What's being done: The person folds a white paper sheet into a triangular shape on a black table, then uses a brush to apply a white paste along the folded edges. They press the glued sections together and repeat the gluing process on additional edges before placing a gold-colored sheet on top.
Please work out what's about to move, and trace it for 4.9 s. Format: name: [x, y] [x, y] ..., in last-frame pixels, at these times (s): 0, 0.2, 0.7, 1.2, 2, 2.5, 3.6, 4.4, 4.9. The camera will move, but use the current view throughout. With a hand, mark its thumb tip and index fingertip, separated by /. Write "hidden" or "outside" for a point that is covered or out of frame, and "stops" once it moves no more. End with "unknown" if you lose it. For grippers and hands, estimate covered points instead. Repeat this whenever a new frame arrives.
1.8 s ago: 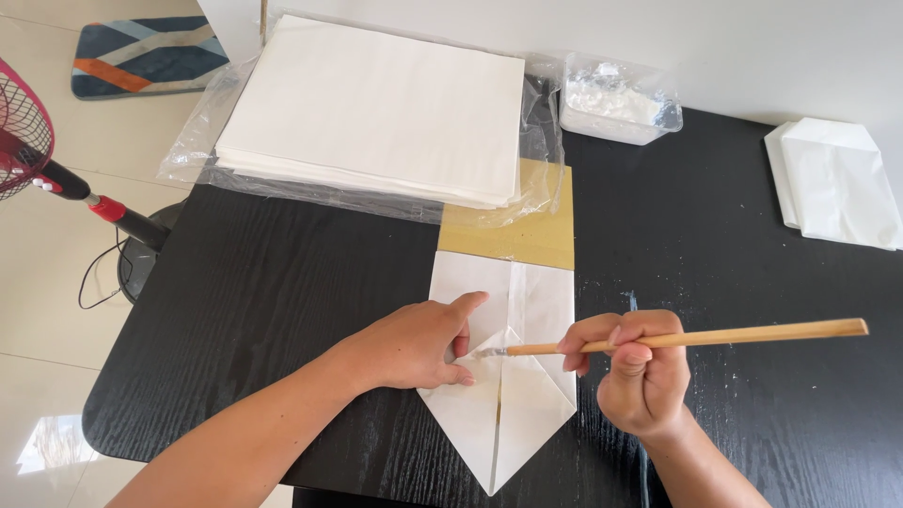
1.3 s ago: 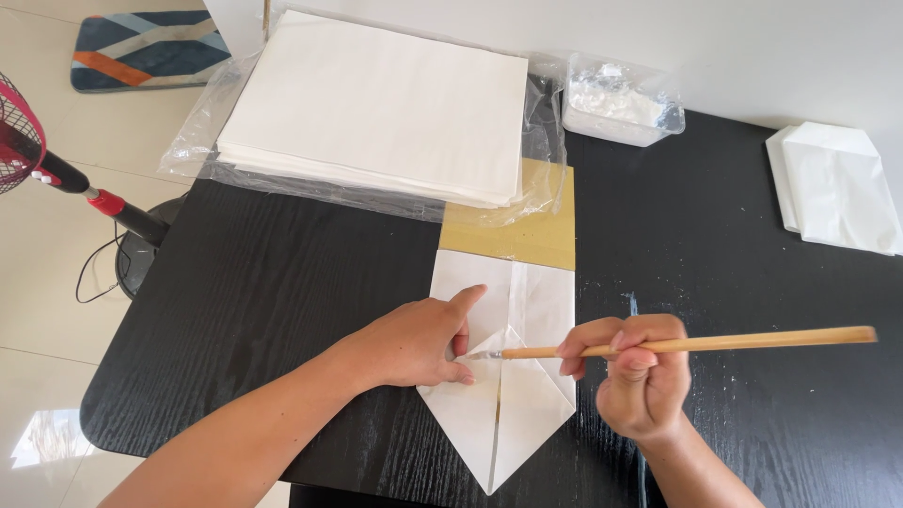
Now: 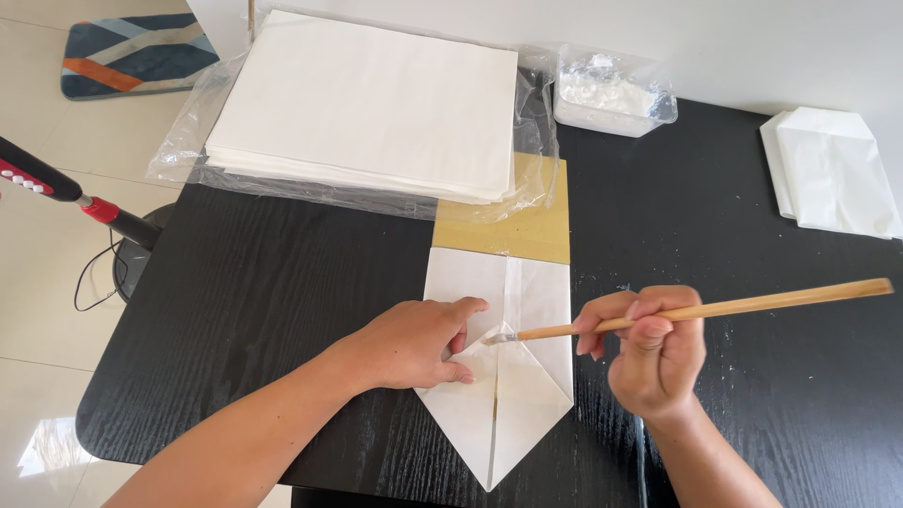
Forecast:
wooden glue brush: [691, 312] [666, 312] [708, 311] [713, 307] [700, 308] [722, 311] [730, 310] [728, 321] [723, 325]
left hand: [469, 383]/[484, 311] [470, 384]/[485, 311] [470, 382]/[483, 327] [465, 378]/[479, 340] [464, 380]/[478, 341] [469, 384]/[472, 353] [469, 383]/[470, 354] [468, 384]/[468, 354] [465, 380]/[476, 343]
right hand: [657, 321]/[637, 321] [638, 321]/[619, 325] [677, 320]/[653, 323] [672, 318]/[643, 316] [657, 320]/[632, 320] [669, 325]/[652, 329] [679, 321]/[662, 326] [688, 328]/[671, 325] [682, 336]/[654, 326]

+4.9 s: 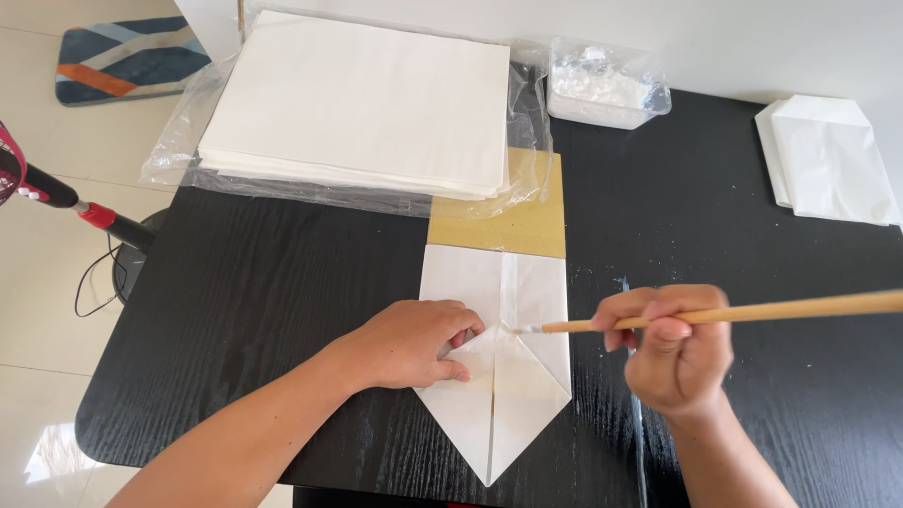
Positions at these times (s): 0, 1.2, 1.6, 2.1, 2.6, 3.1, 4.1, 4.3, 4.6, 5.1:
wooden glue brush: [717, 315] [708, 338] [685, 326] [690, 335] [701, 327] [682, 317] [704, 329] [685, 318] [695, 327] [755, 269]
right hand: [676, 326]/[648, 317] [654, 341]/[635, 329] [636, 337]/[620, 336] [641, 339]/[622, 337] [671, 336]/[644, 331] [643, 325]/[624, 325] [676, 337]/[648, 330] [644, 327]/[626, 328] [649, 331]/[632, 327] [784, 277]/[747, 260]

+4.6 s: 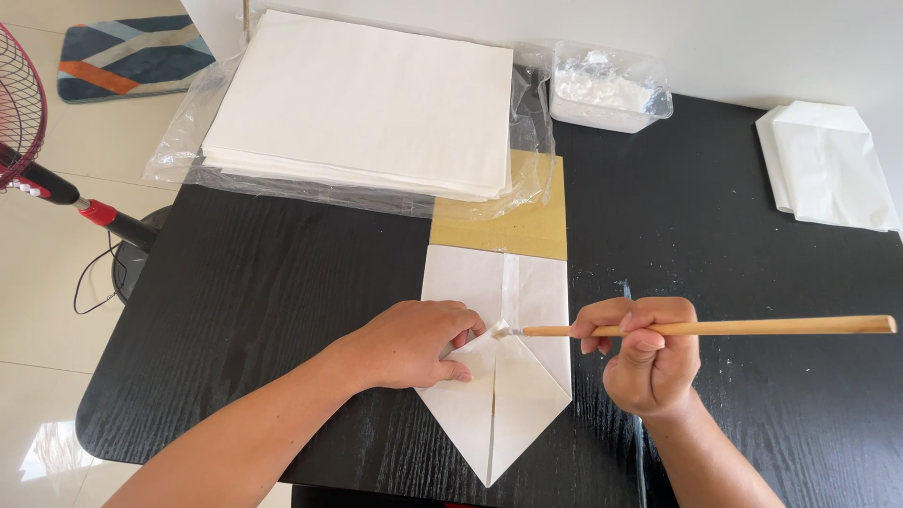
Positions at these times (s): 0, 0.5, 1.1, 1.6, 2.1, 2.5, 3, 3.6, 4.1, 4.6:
wooden glue brush: [694, 327] [749, 271] [715, 119] [700, 123] [685, 138] stops
folded white paper bag with pointed end: [495, 357] [495, 358] [496, 350] [497, 350] [495, 354] [494, 357] [492, 357] [493, 349] [494, 348] [493, 338]
left hand: [467, 379]/[476, 346] [467, 379]/[465, 351] [468, 377]/[462, 352] [468, 378]/[461, 353] [466, 380]/[461, 354] [460, 383]/[465, 348] [461, 377]/[471, 342] [460, 386]/[478, 370] [468, 406]/[481, 379] [483, 377]/[484, 384]
right hand: [648, 332]/[632, 329] [782, 279]/[745, 262] [699, 103]/[703, 106] [684, 111]/[690, 108] [655, 153]/[708, 126] [606, 286]/[619, 260] [527, 384]/[518, 353] [528, 388]/[508, 367] [526, 387]/[512, 370] [505, 392]/[510, 390]

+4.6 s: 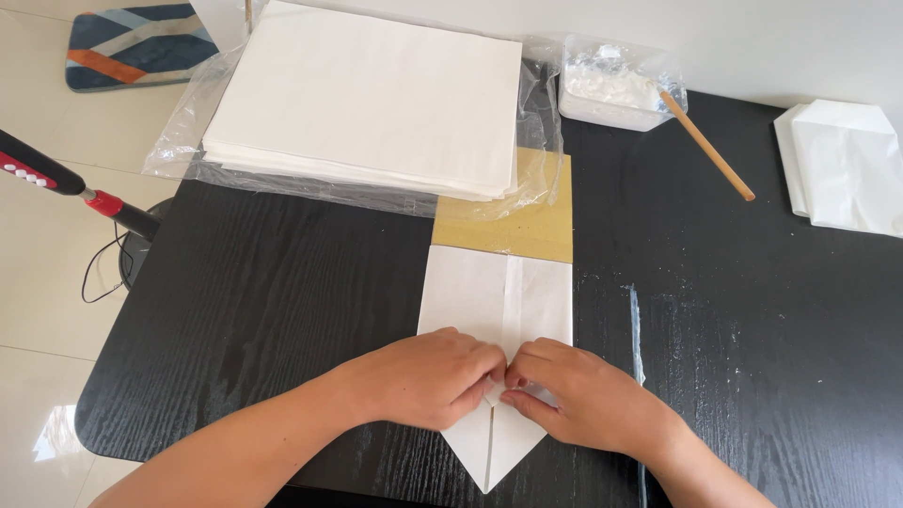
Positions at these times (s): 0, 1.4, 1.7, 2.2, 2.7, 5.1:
wooden glue brush: [704, 143] [704, 143] [704, 143] [704, 143] [704, 143] [736, 116]
folded white paper bag with pointed end: [498, 343] [490, 377] [491, 382] [490, 376] [489, 368] [497, 366]
left hand: [487, 384]/[489, 389] outside/[502, 458] outside/[477, 497] [466, 499]/[479, 488] [479, 450]/[472, 433] unknown
right hand: [510, 399]/[515, 396] outside/[500, 483] outside [520, 501]/[512, 491] [507, 471]/[520, 446] [750, 101]/[729, 102]

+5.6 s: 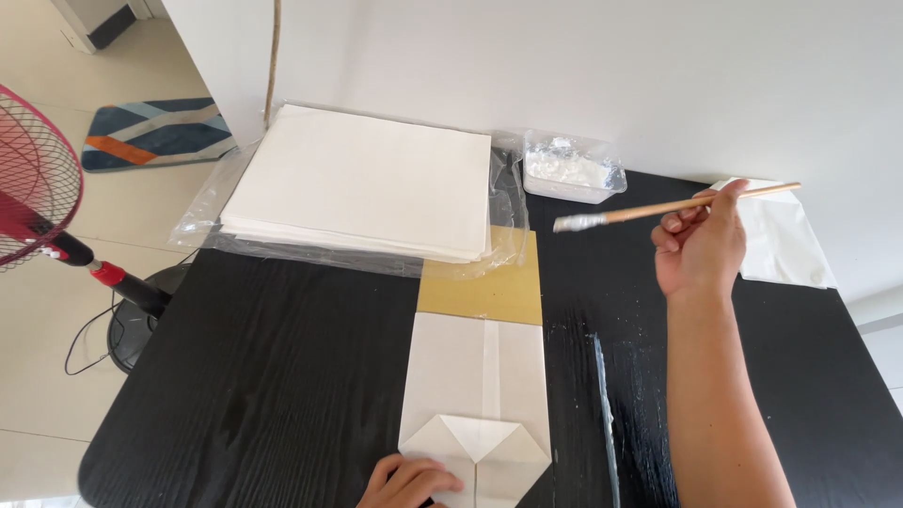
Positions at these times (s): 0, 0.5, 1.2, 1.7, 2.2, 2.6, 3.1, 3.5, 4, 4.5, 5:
wooden glue brush: [677, 205] [655, 430] outside outside [600, 502] outside outside outside [646, 469] [585, 463] [591, 468]
left hand: [459, 504]/[452, 505] outside/[460, 420] outside/[464, 424] outside/[463, 423] outside/[463, 425] outside/[464, 424] outside/[465, 423] outside/[464, 424] outside/[465, 424] outside/[451, 426] outside/[451, 425]
right hand: [747, 176]/[701, 203] [700, 381]/[653, 389] [582, 503]/[570, 484] outside/[534, 504] [574, 489]/[554, 484] [594, 506]/[564, 502] outside outside [658, 442]/[627, 453] [584, 445]/[567, 456] [591, 449]/[576, 461]

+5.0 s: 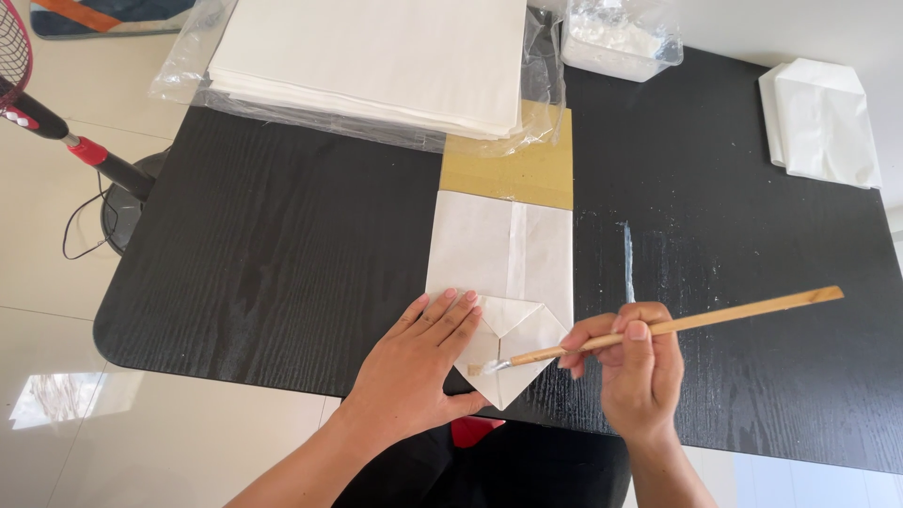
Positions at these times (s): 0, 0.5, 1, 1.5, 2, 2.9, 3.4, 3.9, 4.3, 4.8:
wooden glue brush: [657, 327] [647, 322] [661, 330] [730, 347] [707, 346] [741, 370] [748, 377] [662, 344] [725, 365] [707, 352]
right hand: [634, 324]/[615, 336] [628, 317]/[610, 331] [638, 325]/[619, 339] [696, 342]/[677, 353] [677, 334]/[660, 346] [719, 350]/[698, 364] [735, 355]/[709, 367] [645, 333]/[625, 343] [705, 348]/[682, 361] [675, 338]/[658, 352]

